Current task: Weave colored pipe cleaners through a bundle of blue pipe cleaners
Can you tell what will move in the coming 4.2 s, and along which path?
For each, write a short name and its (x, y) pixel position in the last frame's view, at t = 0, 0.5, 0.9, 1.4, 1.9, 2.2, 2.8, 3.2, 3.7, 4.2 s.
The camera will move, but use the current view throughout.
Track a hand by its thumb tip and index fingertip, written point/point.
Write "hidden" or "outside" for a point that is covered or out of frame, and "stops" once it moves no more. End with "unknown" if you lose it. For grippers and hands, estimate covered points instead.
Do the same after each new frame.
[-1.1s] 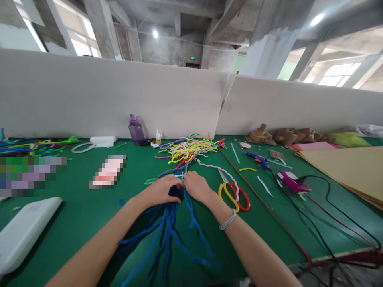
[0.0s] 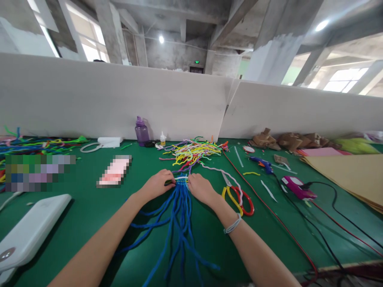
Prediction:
right hand: (189, 183)/(189, 183) (189, 181)/(188, 181) (189, 181)/(187, 181) (188, 183)/(183, 178) (190, 182)/(188, 183) (191, 182)/(188, 182) (192, 182)/(187, 182) (190, 181)/(184, 179) stops

